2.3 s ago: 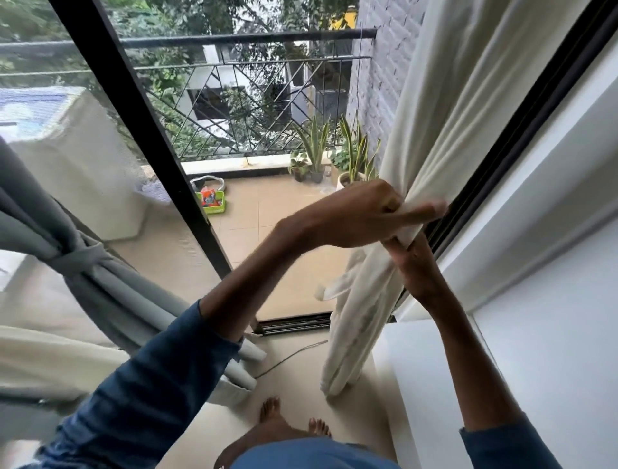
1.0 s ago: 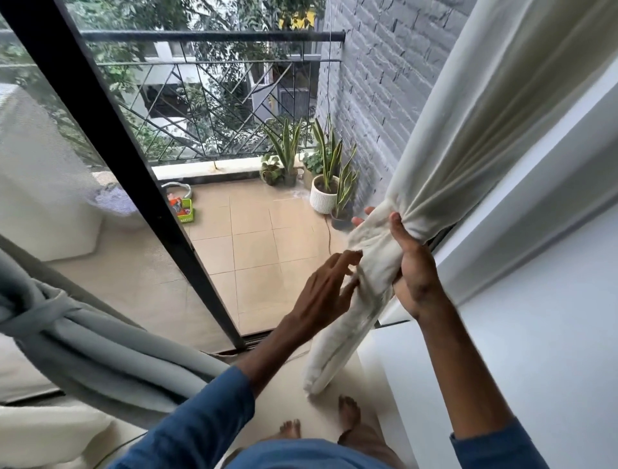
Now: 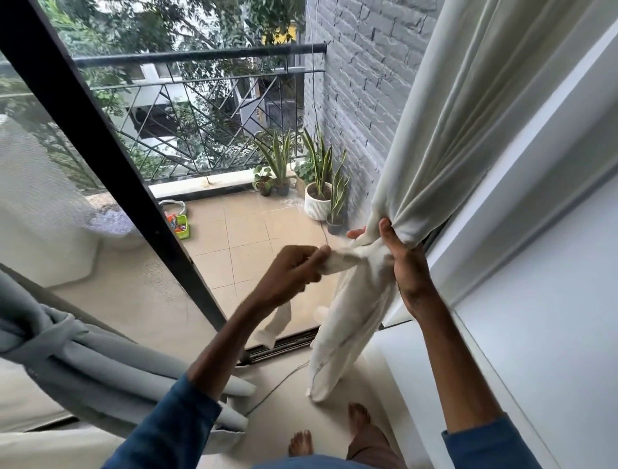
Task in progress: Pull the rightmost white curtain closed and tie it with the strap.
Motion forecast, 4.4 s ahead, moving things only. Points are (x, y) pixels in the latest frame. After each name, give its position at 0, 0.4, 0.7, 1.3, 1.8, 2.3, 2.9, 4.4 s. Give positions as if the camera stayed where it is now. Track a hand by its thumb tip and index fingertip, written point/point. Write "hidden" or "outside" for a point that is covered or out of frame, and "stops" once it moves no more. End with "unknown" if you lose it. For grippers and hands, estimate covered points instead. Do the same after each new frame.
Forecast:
white curtain: (404, 203) (393, 220) (387, 226) (379, 229) (376, 225) (385, 230) (390, 240) (366, 208)
white fabric curtain strap: (338, 261) (322, 284) (325, 288) (303, 300) (323, 261) (375, 303) (396, 312) (369, 258)
left hand: (329, 246)/(324, 274) (347, 261)/(341, 284) (352, 266)/(347, 278) (336, 254)/(324, 268) (339, 255)/(325, 241) (354, 266)/(356, 275) (386, 287)/(398, 271) (362, 246)/(368, 244)
right hand: (382, 222)/(359, 230) (369, 248)/(350, 244) (361, 264)/(339, 249) (361, 265)/(349, 252) (362, 257)/(355, 246) (360, 255)/(347, 256) (373, 273)/(361, 266) (371, 258)/(375, 258)

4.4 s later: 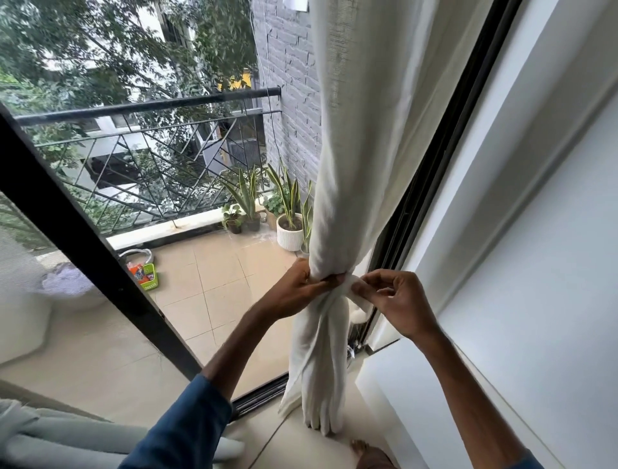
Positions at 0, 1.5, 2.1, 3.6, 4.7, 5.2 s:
white curtain: (340, 237) (328, 253) (325, 253) (303, 255) (294, 247) (324, 267)
white fabric curtain strap: (350, 286) (330, 306) hidden (305, 325) (324, 297) (322, 313)
left hand: (341, 275)/(346, 271) (324, 306)/(284, 298) (324, 304)/(300, 316) (304, 290)/(272, 309) (295, 290)/(293, 291) (324, 313)/(321, 297)
right hand: (352, 286)/(355, 285) (311, 313)/(331, 319) (309, 306)/(315, 322) (298, 350)/(294, 354) (353, 288)/(347, 291) (338, 258)/(332, 266)

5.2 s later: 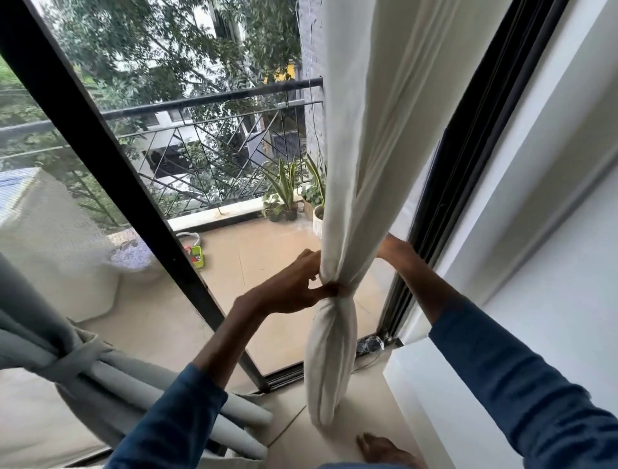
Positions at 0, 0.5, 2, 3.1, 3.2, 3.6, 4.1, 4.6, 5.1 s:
white curtain: (346, 247) (351, 244) (349, 225) (357, 215) (358, 213) (350, 210) (354, 213) (356, 213) (371, 216)
white fabric curtain strap: (343, 290) (343, 287) (339, 263) (352, 255) (352, 254) (349, 257) (354, 258) (354, 261) (365, 260)
left hand: (342, 288)/(342, 274) (345, 289)/(347, 281) (323, 289)/(328, 278) (337, 265)/(343, 258) (337, 267)/(344, 258) (347, 253)/(342, 252) (348, 251)/(339, 249) (354, 250)/(345, 256) (359, 259)/(347, 261)
right hand: (362, 241)/(355, 248) (348, 264)/(338, 252) (342, 270)/(342, 260) (345, 263)/(342, 256) (346, 260)/(343, 256) (342, 264)/(336, 259) (343, 266)/(340, 266) (347, 266)/(344, 263) (361, 263)/(358, 265)

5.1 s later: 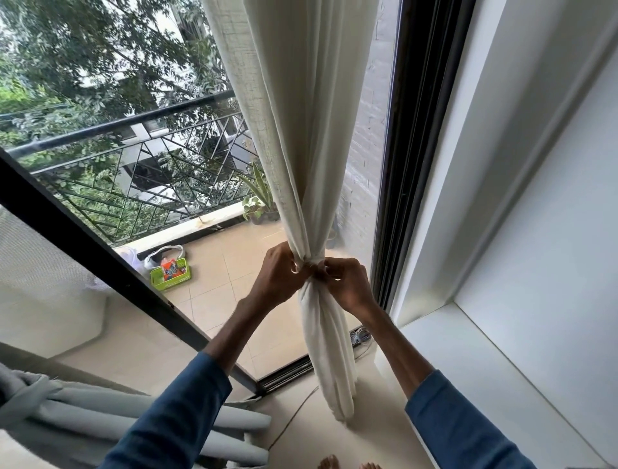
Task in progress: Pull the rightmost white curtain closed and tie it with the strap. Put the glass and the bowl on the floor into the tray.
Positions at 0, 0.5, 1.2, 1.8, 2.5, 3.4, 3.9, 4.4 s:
white fabric curtain strap: (311, 268) (316, 266) (323, 274) stops
left hand: (312, 265)/(298, 269) (321, 252)/(314, 257) (315, 310)/(293, 322) (386, 366)/(378, 356) (354, 326)/(356, 319) (349, 334)/(348, 337) (353, 338)/(346, 337) (346, 335)/(346, 339)
right hand: (315, 269)/(313, 271) (323, 270)/(320, 268) (340, 301)/(347, 287) (394, 356)/(388, 350) (377, 335)/(376, 334) (358, 349)/(357, 350) (365, 341)/(361, 346) (360, 345)/(358, 348)

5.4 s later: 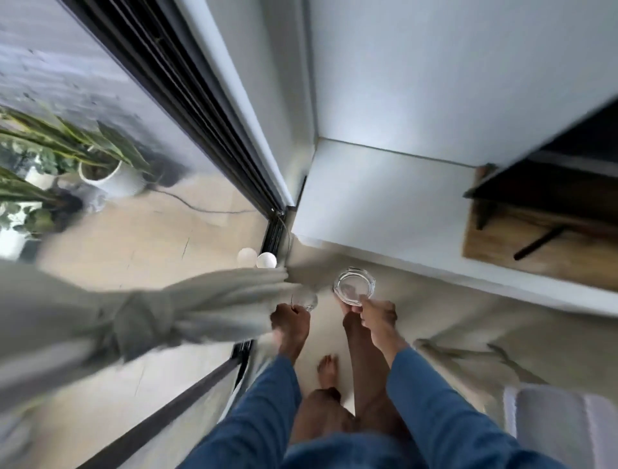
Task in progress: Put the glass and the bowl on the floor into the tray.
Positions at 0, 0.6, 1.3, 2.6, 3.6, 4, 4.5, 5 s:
wide clear glass dish: (354, 286) (488, 424) (605, 468) (567, 418) stops
small clear glass: (304, 300) (420, 394) (587, 458) hidden hidden hidden hidden hidden
left hand: (297, 311)/(299, 322) (414, 410)/(404, 418) (584, 466)/(576, 468) (533, 405)/(531, 423) (284, 281)/(278, 266) (274, 283)/(266, 281) (267, 278)/(260, 279) (264, 281)/(258, 282)
right hand: (356, 293)/(356, 308) (486, 450)/(481, 459) outside (573, 417)/(562, 414) (307, 281)/(306, 281) (289, 266)/(287, 268) (274, 265)/(277, 273) (280, 271)/(280, 275)

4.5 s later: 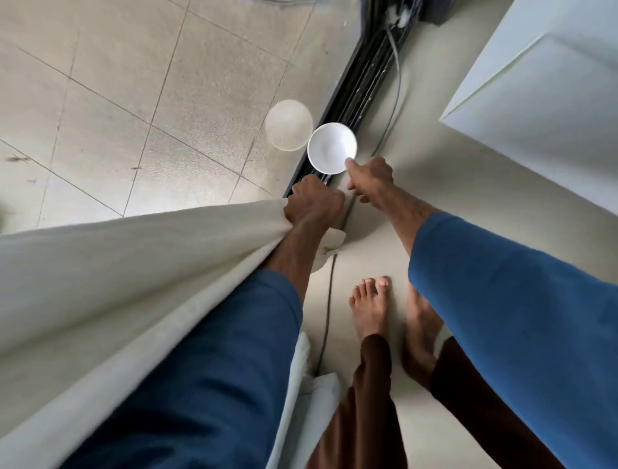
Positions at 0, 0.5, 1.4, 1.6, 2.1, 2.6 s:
small white bowl: (332, 148) (348, 160) hidden hidden hidden outside
right hand: (350, 160)/(352, 181) (364, 179)/(360, 189) unknown

